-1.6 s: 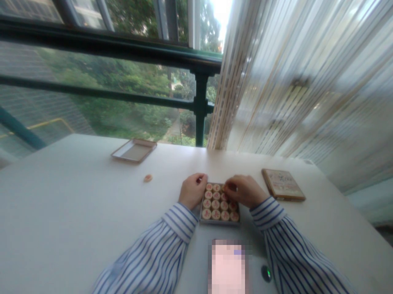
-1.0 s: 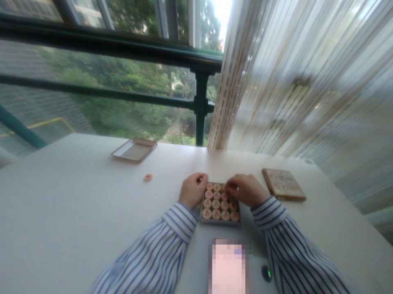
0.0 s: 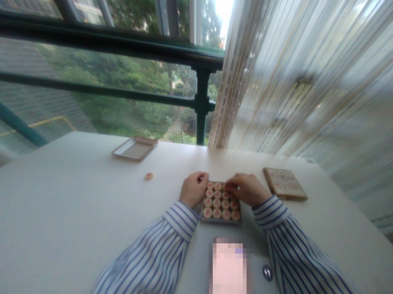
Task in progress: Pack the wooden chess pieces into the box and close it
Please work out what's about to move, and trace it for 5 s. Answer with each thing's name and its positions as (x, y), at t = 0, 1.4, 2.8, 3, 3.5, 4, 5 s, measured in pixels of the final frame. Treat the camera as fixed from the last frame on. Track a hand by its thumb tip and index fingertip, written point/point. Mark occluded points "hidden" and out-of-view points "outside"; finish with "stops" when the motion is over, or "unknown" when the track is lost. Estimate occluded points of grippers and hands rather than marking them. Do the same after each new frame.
left hand: (208, 176)/(209, 177) (208, 176)/(209, 177) (204, 200)/(206, 197) (204, 201)/(207, 197) (205, 202)/(206, 197) (204, 201)/(205, 197) (179, 194)/(180, 191)
right hand: (229, 189)/(227, 188) (229, 188)/(226, 187) (238, 197)/(233, 198) (239, 197)/(233, 198) (238, 197)/(232, 197) (239, 197)/(235, 194) (224, 185)/(222, 186)

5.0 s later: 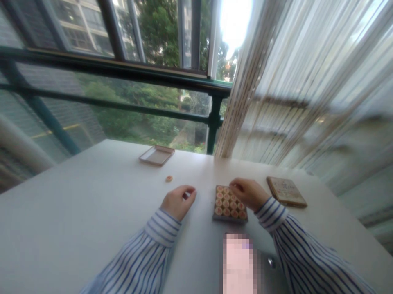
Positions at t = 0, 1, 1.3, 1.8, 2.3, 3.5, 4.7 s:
round wooden chess piece: (169, 178) hidden hidden hidden (171, 177) (191, 182) (218, 188)
left hand: (195, 193)/(195, 192) (170, 180)/(169, 176) (171, 181)/(170, 177) (170, 180)/(170, 178) (173, 178)/(172, 174) (193, 184)/(190, 176) (218, 192)/(217, 182)
right hand: (232, 188)/(230, 189) (196, 184)/(195, 186) (191, 184)/(190, 187) (188, 186)/(186, 185) (192, 185)/(190, 183) (211, 185)/(207, 182) (234, 190)/(230, 187)

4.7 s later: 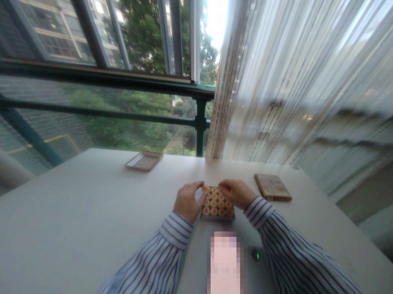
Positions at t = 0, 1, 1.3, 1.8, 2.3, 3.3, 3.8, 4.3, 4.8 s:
round wooden chess piece: (204, 189) (214, 190) (215, 190) stops
left hand: (205, 193)/(204, 184) (216, 193)/(214, 184) (216, 195)/(214, 186) (219, 197)/(218, 189) (220, 197)/(218, 189) (213, 191)/(214, 188) (214, 192)/(215, 190) stops
right hand: (221, 190)/(218, 188) (226, 189)/(222, 188) (224, 188)/(221, 189) (222, 191)/(219, 192) (221, 189)/(219, 189) (219, 192)/(217, 187) (217, 196)/(216, 191) (218, 192)/(219, 194) (220, 191)/(220, 196)

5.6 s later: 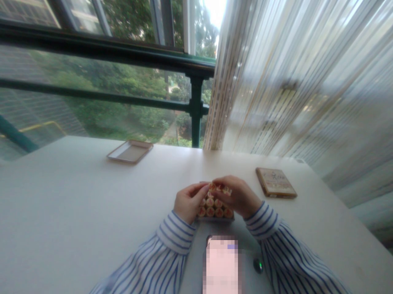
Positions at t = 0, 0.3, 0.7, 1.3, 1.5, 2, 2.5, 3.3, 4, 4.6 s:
round wooden chess piece: (212, 185) (213, 186) (220, 182) (228, 185) stops
left hand: (210, 188)/(210, 185) (210, 189)/(211, 186) (201, 185)/(202, 184) stops
right hand: (214, 193)/(213, 185) (214, 193)/(212, 186) (222, 188)/(221, 181) (229, 187)/(228, 185) stops

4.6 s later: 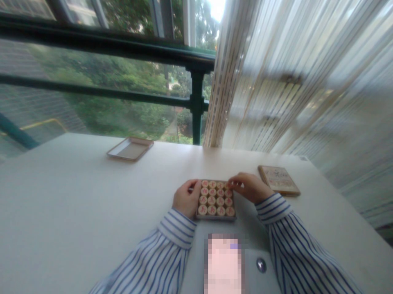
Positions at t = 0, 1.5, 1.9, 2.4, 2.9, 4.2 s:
right hand: (231, 186)/(229, 185) (223, 187)/(220, 185) (223, 188)/(221, 185) (231, 188)/(230, 187) (231, 194)/(230, 191) (230, 204)/(226, 200)

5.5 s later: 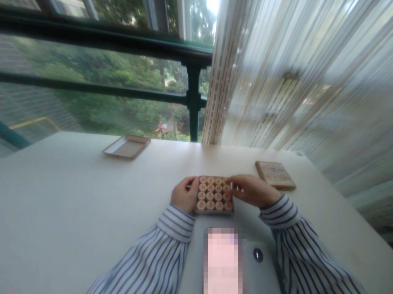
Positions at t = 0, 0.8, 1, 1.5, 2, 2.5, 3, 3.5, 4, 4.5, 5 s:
left hand: (199, 180)/(199, 180) (198, 190)/(198, 184) (199, 190)/(200, 184) (199, 190)/(200, 185) (199, 191)/(200, 185) (200, 191)/(200, 185) (200, 191)/(200, 185) (199, 190)/(199, 185) (193, 191)/(194, 185) (180, 191)/(182, 183) (147, 172)/(149, 166)
right hand: (230, 192)/(225, 185) (233, 193)/(228, 187) (233, 194)/(228, 187) (232, 194)/(227, 187) (233, 194)/(227, 188) (233, 193)/(228, 189) (233, 193)/(228, 189) (236, 191)/(232, 187) (235, 194)/(231, 189) (224, 184)/(220, 182) (194, 159)/(193, 159)

